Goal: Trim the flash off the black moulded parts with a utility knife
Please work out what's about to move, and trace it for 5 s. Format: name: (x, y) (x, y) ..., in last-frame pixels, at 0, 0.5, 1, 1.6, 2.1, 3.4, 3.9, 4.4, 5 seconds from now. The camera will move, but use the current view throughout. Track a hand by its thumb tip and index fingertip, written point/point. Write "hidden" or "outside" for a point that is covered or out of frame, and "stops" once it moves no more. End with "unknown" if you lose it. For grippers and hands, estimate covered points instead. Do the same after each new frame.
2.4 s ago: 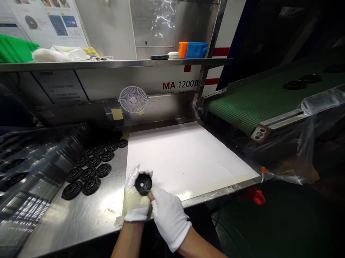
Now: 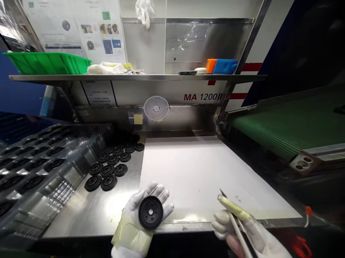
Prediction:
black round moulded part: (150, 212) (149, 212) (154, 206) (154, 213) (149, 216) (152, 220) stops
utility knife: hidden hidden (173, 227) (169, 219) hidden (192, 227) (192, 226) (191, 223) (193, 226)
left hand: (146, 191)/(152, 184) (145, 193)/(152, 184) (150, 190)/(153, 178) (151, 193)/(156, 189) (147, 197)/(150, 189) (148, 197)/(153, 196) (148, 196)/(153, 196) (148, 197)/(153, 197) (149, 199)/(154, 198)

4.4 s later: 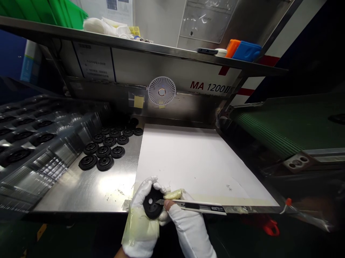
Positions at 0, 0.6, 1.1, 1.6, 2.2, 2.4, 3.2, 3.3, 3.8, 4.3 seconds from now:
black round moulded part: (153, 203) (155, 203) (155, 204) (155, 206) (156, 206) (155, 206) (166, 210) stops
utility knife: (192, 206) (195, 210) (197, 210) (196, 210) (194, 208) (197, 211) (207, 206) (207, 210) (209, 214) (208, 214)
left hand: (151, 180)/(155, 180) (152, 182)/(155, 181) (153, 182)/(156, 182) (152, 183)/(157, 184) (153, 183)/(157, 183) (153, 183)/(157, 183) (176, 206)/(176, 203) (176, 206)/(175, 202) (180, 206)/(181, 205) (179, 207)/(179, 208)
right hand: (165, 197)/(166, 198) (166, 197)/(168, 200) (167, 198)/(168, 199) (168, 201)/(168, 204) (169, 200)/(168, 199) (169, 200)/(168, 202) (191, 197)/(187, 202) (189, 200)/(186, 203) (183, 207)/(183, 217) (184, 206)/(180, 213)

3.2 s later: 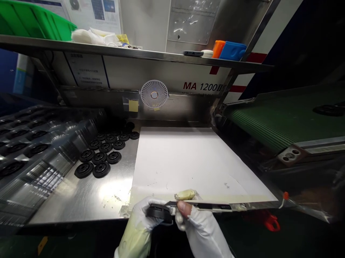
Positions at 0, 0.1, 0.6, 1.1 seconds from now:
utility knife: (198, 206) (199, 210) (201, 215) (199, 214)
right hand: (182, 198)/(180, 203) (180, 201)/(179, 205) (175, 209)/(176, 220) (175, 208)/(173, 215)

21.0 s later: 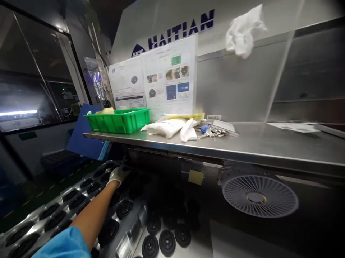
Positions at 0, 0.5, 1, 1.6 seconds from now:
left hand: (130, 170)/(127, 169) (118, 169)/(119, 168) unknown

